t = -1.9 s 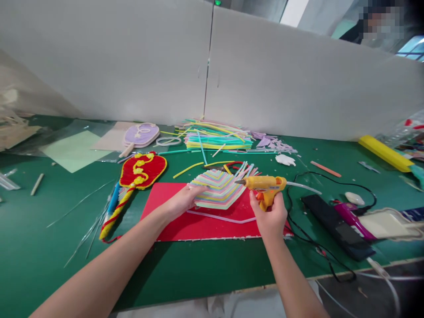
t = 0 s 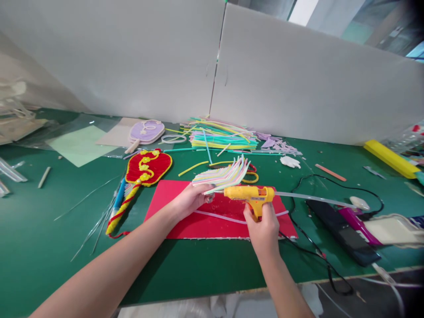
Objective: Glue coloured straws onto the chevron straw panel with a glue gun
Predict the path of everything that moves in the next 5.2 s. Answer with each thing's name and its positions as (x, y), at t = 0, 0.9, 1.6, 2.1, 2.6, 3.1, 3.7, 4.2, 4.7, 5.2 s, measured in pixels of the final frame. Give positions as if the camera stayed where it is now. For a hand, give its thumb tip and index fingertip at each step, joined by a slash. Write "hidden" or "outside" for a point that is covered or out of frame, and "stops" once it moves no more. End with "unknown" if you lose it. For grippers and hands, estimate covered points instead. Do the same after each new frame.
yellow hot glue gun: (253, 195) (257, 195) (265, 194) (269, 194) (272, 194) (267, 194) (272, 194) (274, 194) stops
left hand: (215, 187)/(216, 186) (213, 187)/(211, 189) (213, 189)/(206, 195) stops
right hand: (249, 205)/(254, 196) (253, 206)/(257, 200) (258, 204)/(262, 205) (262, 205)/(265, 203) (265, 204)/(268, 203) (262, 205)/(264, 202) (266, 204)/(269, 201) stops

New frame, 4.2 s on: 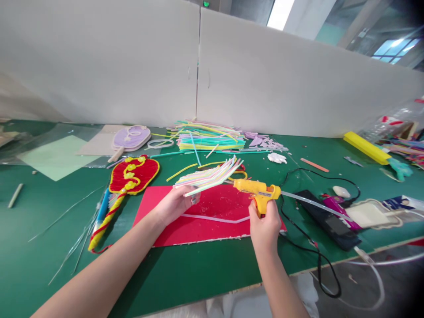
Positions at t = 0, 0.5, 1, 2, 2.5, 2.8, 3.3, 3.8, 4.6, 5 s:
pastel chevron straw panel: (206, 178) (207, 178) (206, 178) (206, 178) (205, 181) (211, 191) stops
yellow hot glue gun: (260, 192) (260, 191) (262, 190) (264, 189) (281, 187) (287, 179) (276, 186) (272, 185) stops
bent lilac straw: (233, 222) (233, 222) (233, 222) (233, 222) (233, 222) (233, 222) (233, 222) (227, 220) (233, 217) (223, 214)
left hand: (196, 191)/(190, 196) (197, 192)/(190, 197) (197, 191)/(191, 196) (197, 192)/(190, 198) (192, 195)/(189, 197) (195, 203)/(197, 199) (171, 195)/(170, 195) (190, 199)/(194, 200) (190, 212)/(193, 212) (189, 211)/(193, 212)
right hand: (254, 202)/(257, 199) (255, 201)/(257, 200) (256, 201)/(259, 201) (259, 201)/(261, 200) (267, 195)/(276, 201) (279, 189)/(286, 190) (268, 194)/(273, 189) (235, 220)/(235, 221) (239, 218)/(239, 218) (223, 215)/(219, 214)

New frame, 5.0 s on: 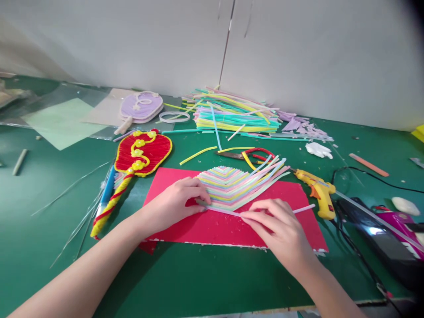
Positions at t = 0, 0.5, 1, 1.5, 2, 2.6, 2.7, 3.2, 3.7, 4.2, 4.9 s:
bent lilac straw: (248, 216) (232, 212) (230, 213) (235, 213) (236, 212) (235, 211) (235, 211) (239, 210) (245, 205) (246, 205) (248, 202)
left hand: (205, 206)/(210, 207) (202, 206)/(208, 207) (202, 205)/(209, 206) (207, 205)/(211, 206) (227, 210)/(231, 211) (226, 207)/(231, 210) (227, 207)/(231, 210) (226, 207)/(231, 210) (226, 207)/(232, 211) (226, 208)/(232, 211) (232, 198)/(239, 202)
right hand: (249, 218)/(244, 216) (234, 215)/(224, 212) (239, 217)/(227, 213) (245, 215)/(238, 211) (243, 215)/(237, 211) (244, 213)/(236, 212) (245, 213)/(235, 211) (248, 212)/(241, 214) (257, 203)/(252, 205) (255, 201)/(251, 202) (258, 197)/(256, 201)

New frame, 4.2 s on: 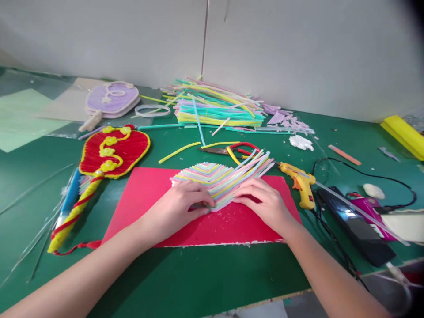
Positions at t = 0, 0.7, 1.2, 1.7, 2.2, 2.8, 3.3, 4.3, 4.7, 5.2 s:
left hand: (209, 208)/(214, 209) (215, 196)/(222, 200) (216, 197)/(222, 201) (177, 180)/(179, 181) (177, 201)/(181, 203) (174, 203)/(178, 205) (175, 202)/(177, 205) (176, 202)/(179, 204) (174, 197)/(177, 198) (172, 191)/(172, 192)

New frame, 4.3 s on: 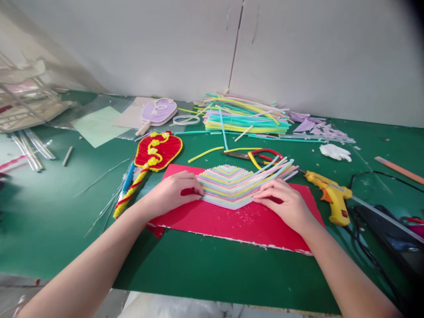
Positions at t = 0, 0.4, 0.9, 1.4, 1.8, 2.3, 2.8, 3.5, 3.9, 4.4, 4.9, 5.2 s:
pastel chevron straw panel: (235, 186) (235, 186) (235, 186) (236, 185) (240, 181) (241, 179) (243, 180) (237, 181) (236, 182) (238, 182) stops
yellow hot glue gun: (332, 193) (332, 193) (332, 193) (332, 193) (332, 193) (332, 193) (332, 193) (329, 187) (353, 178) (316, 193) (310, 196) (312, 197)
left hand: (200, 194)/(202, 197) (200, 189)/(201, 191) (198, 185)/(198, 185) (201, 186)/(201, 187) (243, 202)/(246, 202) (247, 199)/(250, 200) (246, 188)/(246, 192) (245, 194)/(244, 195) (242, 202)/(251, 195) (245, 200)/(249, 196) (254, 180)/(254, 184) (260, 182)/(261, 184)
right hand: (258, 198)/(256, 200) (259, 198)/(256, 200) (258, 198)/(256, 200) (258, 197)/(256, 199) (259, 197)/(255, 198) (262, 193)/(258, 194) (306, 176)/(301, 176) (336, 191)/(337, 199) (360, 190)/(355, 194) (303, 207)/(325, 202) (303, 209)/(321, 205) (303, 210)/(323, 207)

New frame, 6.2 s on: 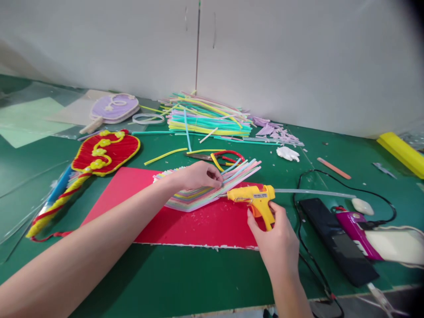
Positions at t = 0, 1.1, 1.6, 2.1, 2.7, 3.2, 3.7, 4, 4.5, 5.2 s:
yellow hot glue gun: (256, 197) (252, 197) (253, 197) (253, 197) (258, 196) (261, 196) (263, 196) (264, 196) (283, 192) (270, 182)
right hand: (251, 212)/(266, 204) (253, 214)/(261, 205) (254, 214)/(261, 204) (255, 214)/(262, 205) (259, 213)/(266, 204) (260, 213)/(268, 204) (263, 213)/(270, 204) (264, 212)/(271, 204) (270, 203)/(289, 201) (266, 182)/(272, 185)

